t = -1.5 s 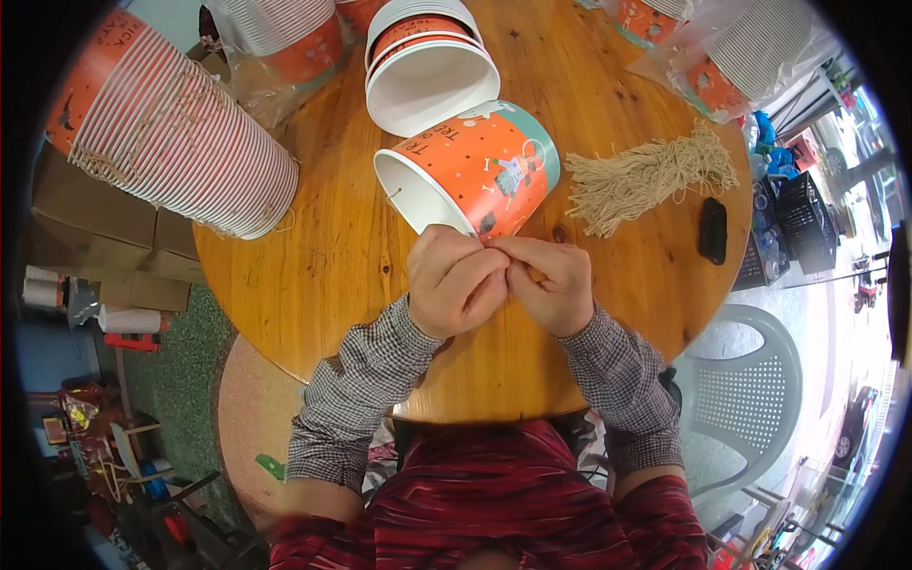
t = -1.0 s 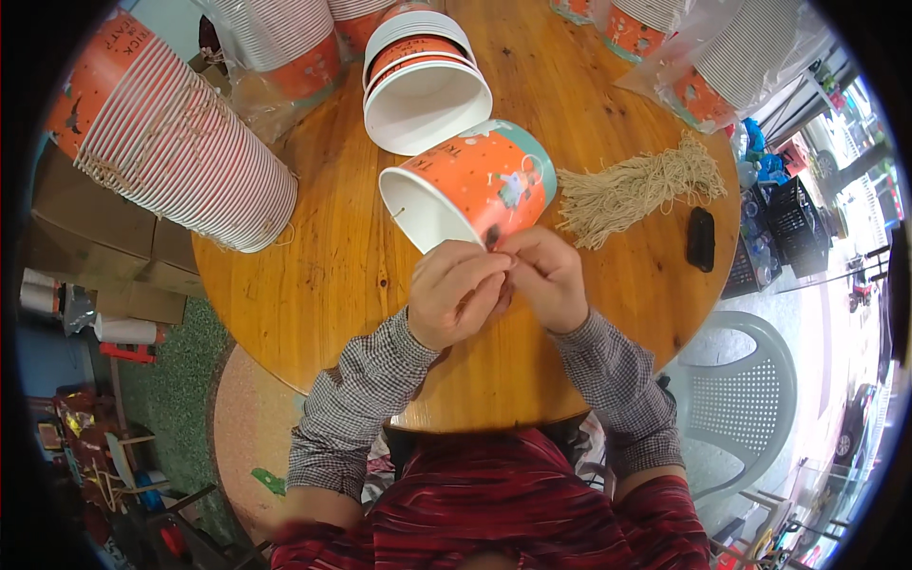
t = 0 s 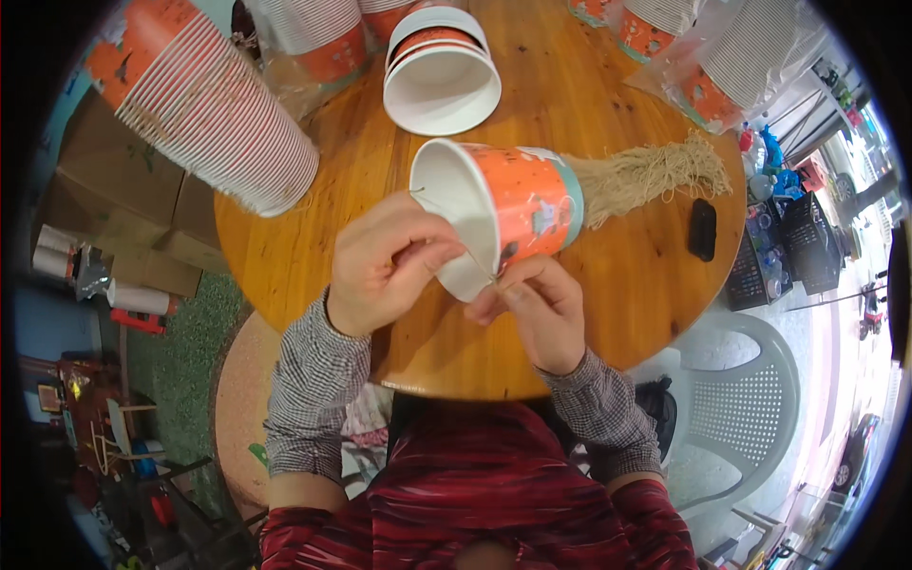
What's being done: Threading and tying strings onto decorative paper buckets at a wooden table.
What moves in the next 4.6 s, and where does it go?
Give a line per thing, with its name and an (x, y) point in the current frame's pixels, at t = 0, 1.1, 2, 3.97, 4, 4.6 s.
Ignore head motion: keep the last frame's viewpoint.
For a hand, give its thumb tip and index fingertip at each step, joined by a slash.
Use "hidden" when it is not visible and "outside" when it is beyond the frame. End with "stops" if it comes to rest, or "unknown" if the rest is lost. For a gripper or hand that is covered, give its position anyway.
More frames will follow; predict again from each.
orange Halloween paper bucket: (496, 211) (453, 489) (469, 501) (467, 523) stops
tan twine string: (477, 262) (446, 468) (469, 472) (448, 487) stops
left hand: (450, 244)/(449, 240) (459, 519)/(474, 514) (472, 488)/(480, 483) (453, 494)/(461, 480) (454, 491)/(461, 478) (437, 487)/(443, 484)
right hand: (513, 288)/(506, 283) (509, 521)/(504, 516) (513, 489)/(512, 495) (460, 496)/(458, 482) (460, 494)/(457, 480) (479, 490)/(450, 498)

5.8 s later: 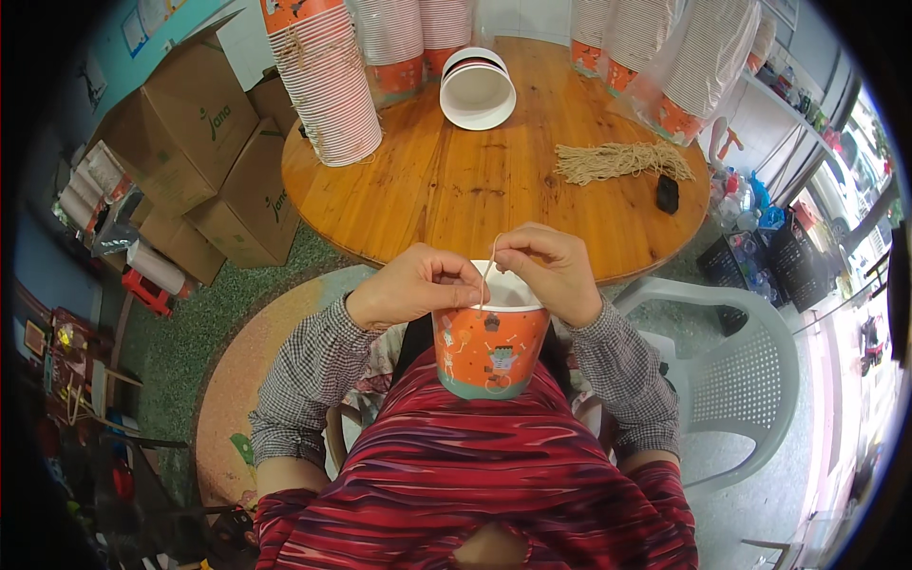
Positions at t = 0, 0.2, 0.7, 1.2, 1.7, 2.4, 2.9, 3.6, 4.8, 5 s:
tan twine string: (487, 271) (490, 273) (490, 264) (501, 272) (502, 275) (500, 268) (504, 273) (498, 245) (504, 256) (494, 268)
left hand: (479, 294)/(485, 297) (478, 284)/(481, 291) (474, 278)/(475, 282) (479, 287)/(481, 288) (493, 274)/(499, 279) (485, 269)/(489, 276) (474, 253)/(479, 264) (484, 260)/(489, 266) (477, 261)/(481, 259) (461, 248)/(466, 243)
right hand: (503, 259)/(500, 255) (511, 262)/(507, 257) (514, 251)/(509, 247) (519, 249)/(510, 250) (511, 246)/(508, 245) (544, 265)/(538, 261) (532, 254)/(529, 243) (521, 238)/(514, 227) (547, 239)/(545, 239) (530, 265)/(530, 260)

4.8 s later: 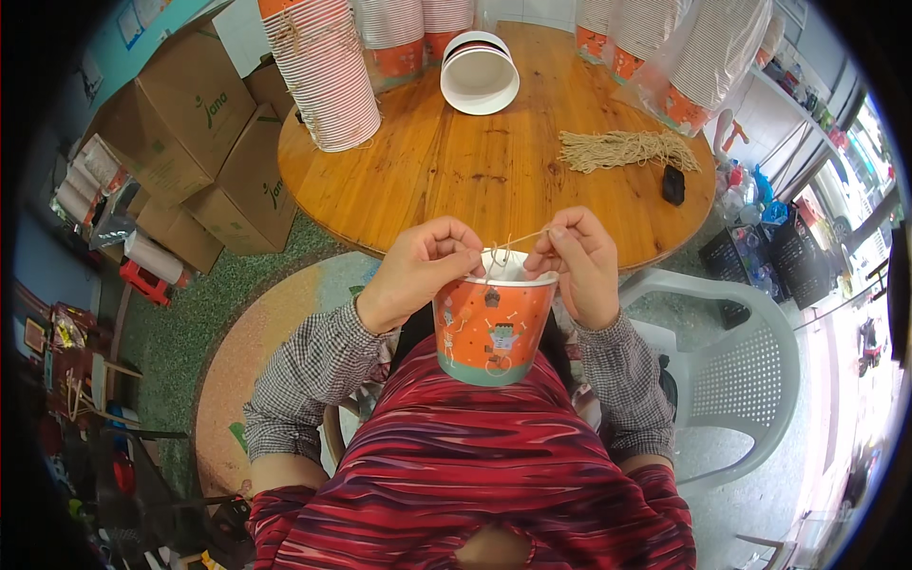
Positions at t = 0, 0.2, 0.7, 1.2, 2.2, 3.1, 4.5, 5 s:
tan twine string: (507, 247) (497, 259) (500, 256) (491, 257) (489, 263) (485, 257) (491, 271) (494, 275)
left hand: (479, 252)/(482, 249) (462, 238)/(467, 232) (486, 257)/(493, 246) (479, 251)/(483, 242) (487, 255)/(496, 259) (479, 231)/(487, 222) (485, 262)/(485, 266) (482, 271)/(485, 275)
right hand: (552, 230)/(550, 230) (534, 257)/(534, 251) (512, 242)/(505, 240) (504, 262)/(503, 257) (499, 264)/(501, 255) (489, 266)/(499, 234) (509, 265)/(504, 263) (517, 271)/(518, 269)

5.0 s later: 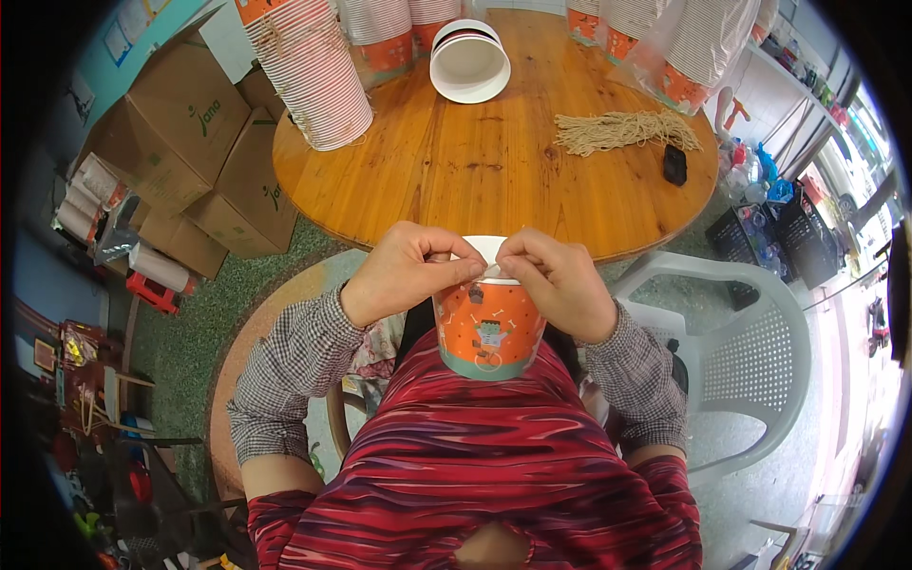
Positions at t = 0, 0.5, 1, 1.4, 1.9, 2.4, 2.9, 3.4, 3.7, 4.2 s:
orange Halloween paper bucket: (489, 309) (484, 309) (487, 309) (484, 310) (485, 311) (487, 309) (506, 298) (485, 296) (484, 290) (499, 290)
tan twine string: (489, 266) (482, 263) (491, 264) (487, 265) (494, 267) (496, 262) (544, 232) (526, 250) (529, 295) (549, 306)
left hand: (476, 263)/(479, 268) (469, 261)/(462, 264) (479, 258)/(479, 266) (471, 262)/(476, 266) (471, 279)/(474, 275) (488, 271)/(489, 263) (462, 286)/(453, 287) (452, 299)/(460, 288) (461, 335)/(464, 321) (479, 338)/(484, 333)
right hand: (511, 262)/(513, 259) (507, 260)/(508, 255) (508, 261)/(506, 254) (507, 259)/(507, 255) (518, 261)/(520, 256) (510, 252)/(511, 243) (607, 198)/(607, 170) (597, 201)/(597, 189) (566, 247)/(562, 256) (525, 209)/(527, 217)

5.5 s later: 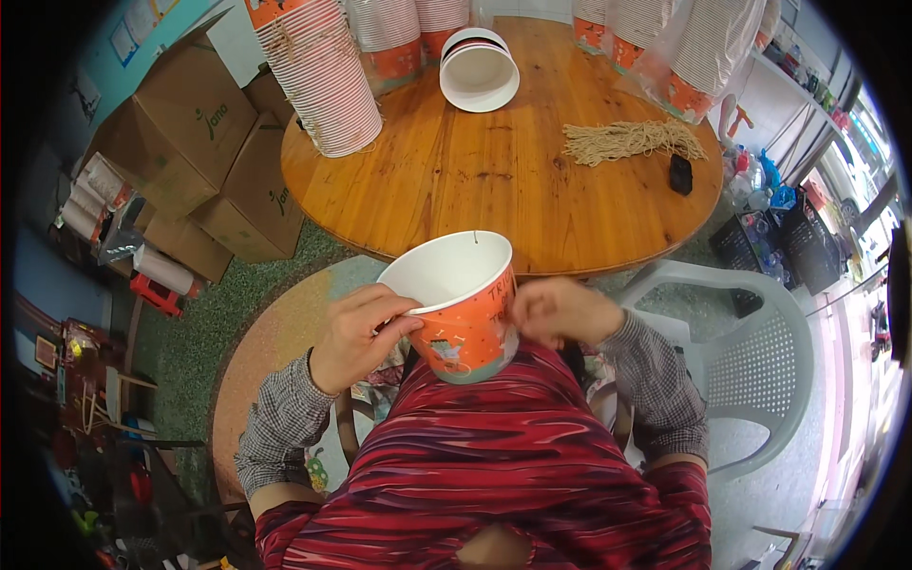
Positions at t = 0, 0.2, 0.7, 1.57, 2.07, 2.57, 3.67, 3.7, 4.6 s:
orange Halloween paper bucket: (455, 305) (451, 303) (449, 153) (422, 116) outside outside outside stops
tan twine string: (496, 292) (468, 249) (416, 157) (382, 114) hidden hidden hidden hidden hidden
left hand: (416, 325)/(415, 308) (398, 306)/(397, 297) (391, 213)/(392, 211) (470, 157)/(476, 143) outside outside outside outside (467, 164)/(472, 163)
right hand: (523, 325)/(525, 321) (523, 334)/(526, 335) (497, 238)/(512, 224) (485, 174)/(485, 170) (459, 207)/(468, 167) (469, 231)/(468, 194) (479, 234)/(474, 202) (481, 233)/(476, 201) (576, 150)/(579, 146)

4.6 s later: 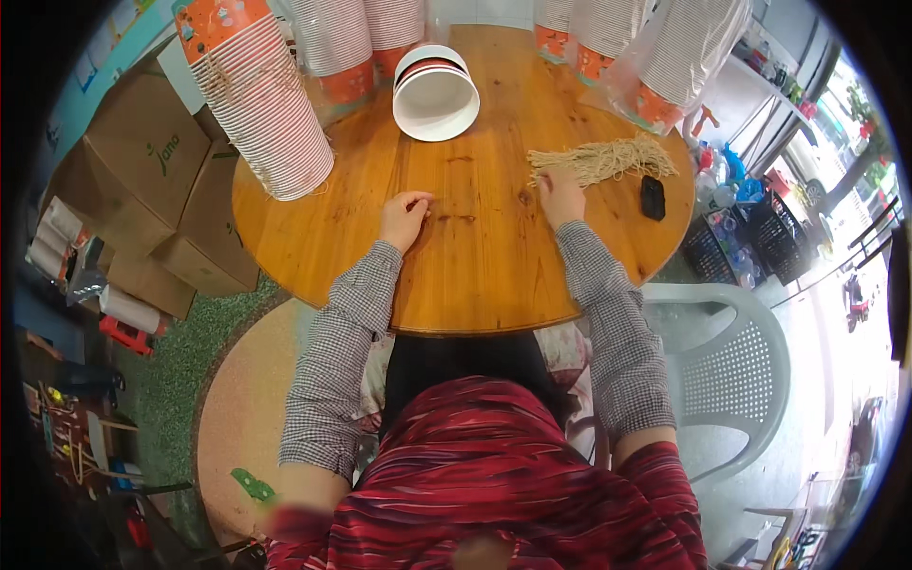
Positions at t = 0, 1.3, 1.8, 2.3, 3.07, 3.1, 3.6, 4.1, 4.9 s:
orange Halloween paper bucket: (436, 104) (422, 122) (430, 128) (443, 125) (439, 132) (438, 133) (429, 144) (426, 211) (434, 223)
short stack of nested paper buckets: (430, 61) (431, 63) (433, 65) (436, 63) (434, 71) (434, 71) (429, 101) stops
left hand: (427, 200)/(431, 198) (391, 155)/(385, 159) (399, 170)/(394, 172) (410, 165)/(405, 166) (405, 164)/(399, 162) (403, 165)/(397, 164) (398, 174)/(396, 169) (382, 240)/(380, 245) (393, 245)/(386, 236)
right hand: (543, 177)/(545, 172) (559, 167)/(560, 165) (470, 144)/(483, 138) (483, 142)/(495, 133) (484, 139)/(491, 127) (483, 140)/(490, 125) (484, 165)/(493, 148) (554, 178)/(555, 173) (493, 303)/(489, 304)

